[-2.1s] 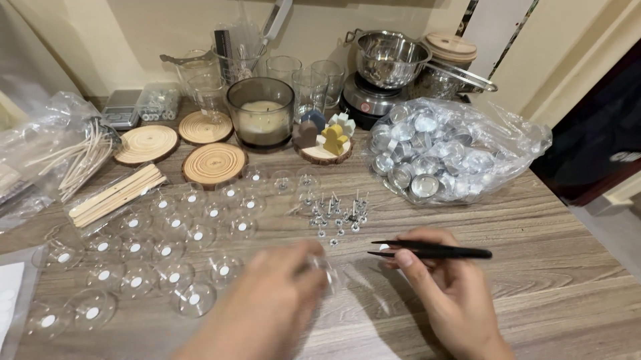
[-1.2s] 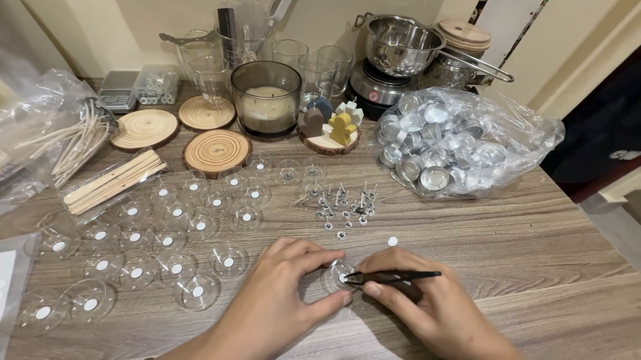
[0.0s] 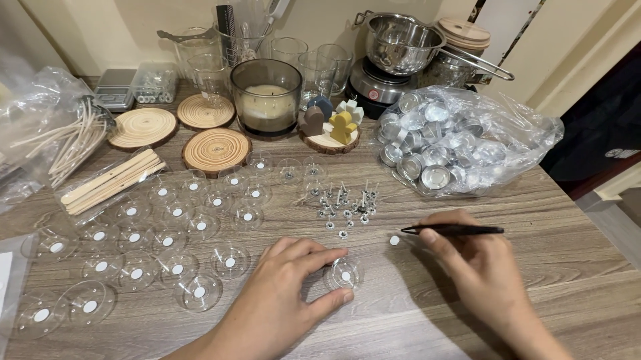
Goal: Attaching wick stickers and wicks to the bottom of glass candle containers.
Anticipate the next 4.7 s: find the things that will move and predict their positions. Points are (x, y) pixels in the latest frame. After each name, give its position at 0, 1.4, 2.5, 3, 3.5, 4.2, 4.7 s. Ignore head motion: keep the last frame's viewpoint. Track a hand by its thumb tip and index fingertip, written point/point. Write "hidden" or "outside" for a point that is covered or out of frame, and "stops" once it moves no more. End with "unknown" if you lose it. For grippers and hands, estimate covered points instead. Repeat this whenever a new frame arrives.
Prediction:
black tweezers: (453, 230) (407, 256) (395, 274) (393, 272) (392, 274) (389, 274) (384, 272)
short wick with metal base: (343, 234) (346, 260) (343, 274) stops
right hand: (424, 234)/(425, 227) (383, 264)/(377, 255) (368, 282)/(366, 270) (367, 284)/(367, 269) (365, 285)/(366, 269) (363, 285)/(363, 268) (355, 282)/(358, 270)

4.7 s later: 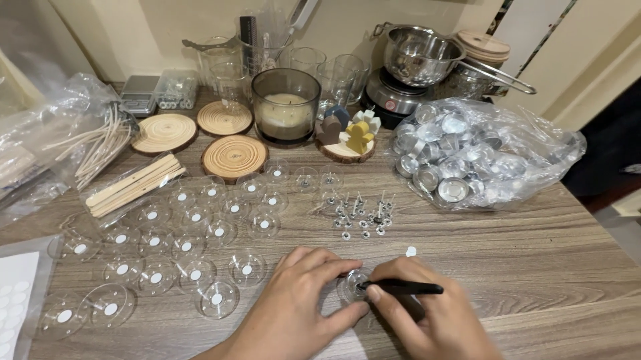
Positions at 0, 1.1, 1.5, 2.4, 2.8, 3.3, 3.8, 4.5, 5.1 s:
black tweezers: (403, 287) (495, 249) (491, 247) (414, 303) (412, 303) (413, 302) (409, 295) (457, 241) (457, 235)
clear tealight cup: (354, 286) (362, 177) stops
clear tealight cup: (264, 223) (264, 223) (290, 244) (358, 300) (357, 299) (360, 298) (356, 293) stops
short wick with metal base: (359, 286) (362, 178) stops
white round sticker backing: (264, 224) (264, 224) (291, 245) (364, 302) (364, 300) (366, 300) (364, 297) (416, 250) (420, 256)
left hand: (358, 314)/(352, 268) (307, 204)/(286, 193) (288, 245)/(233, 233) (364, 329)/(360, 280) (362, 326)/(360, 277) (366, 327)/(362, 276) (361, 321)/(360, 272) stops
right hand: (374, 295)/(376, 283) (461, 247)/(456, 234) (457, 247)/(453, 235) (391, 323)/(381, 304) (389, 318)/(378, 298) (389, 318)/(379, 297) (386, 313)/(379, 294) (432, 253)/(429, 243) (430, 245)/(426, 237)

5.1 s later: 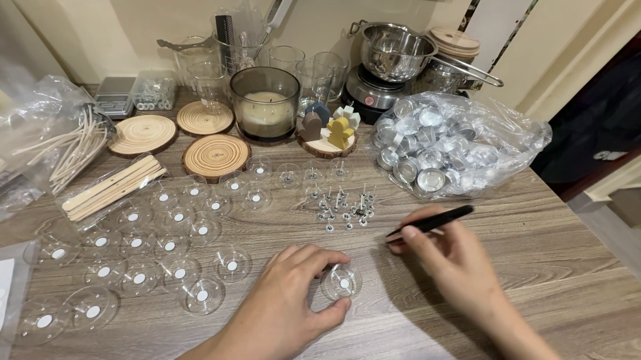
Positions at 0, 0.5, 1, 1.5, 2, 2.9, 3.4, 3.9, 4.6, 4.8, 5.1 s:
black tweezers: (430, 223) (445, 212) (393, 215) (399, 267) (396, 269) (393, 274) (391, 276) (419, 260) (449, 238) (444, 239) (452, 236)
clear tealight cup: (342, 282) (341, 281) (342, 284) (339, 284) (340, 282) (338, 283) (338, 284) (339, 282) (291, 197) (297, 194) (297, 194)
short wick with metal base: (349, 225) (349, 225) (354, 226) (346, 279) (344, 280) (344, 283) (345, 285) (341, 284) (306, 213) (297, 194) (297, 194)
left hand: (344, 306)/(340, 264) (345, 306)/(341, 264) (349, 308)/(341, 265) (345, 307)/(341, 261) (346, 306)/(341, 259) (346, 307)/(340, 260) (346, 307)/(339, 264) (346, 306)/(341, 258) (289, 216)/(278, 167) (294, 204)/(279, 155) (267, 213)/(253, 169)
right hand: (406, 234)/(402, 227) (422, 223)/(418, 214) (368, 224)/(370, 220) (377, 279)/(369, 269) (374, 282)/(365, 274) (370, 288)/(365, 276) (366, 294)/(363, 282) (377, 285)/(372, 274) (422, 237)/(406, 233) (417, 241)/(402, 236) (423, 236)/(410, 229)

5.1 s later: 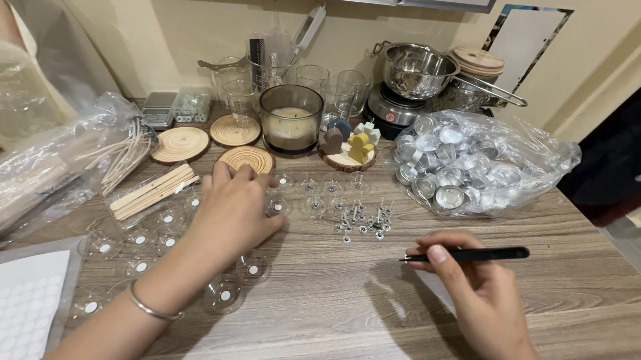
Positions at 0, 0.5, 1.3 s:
black tweezers: (466, 255) (461, 238) (405, 288)
clear tealight cup: (277, 207) (351, 301) (358, 295)
left hand: (283, 223)/(272, 180) (351, 321)/(351, 276) (362, 322)/(364, 272)
right hand: (436, 254)/(423, 245) (444, 235)/(430, 230) (387, 305)/(381, 285)

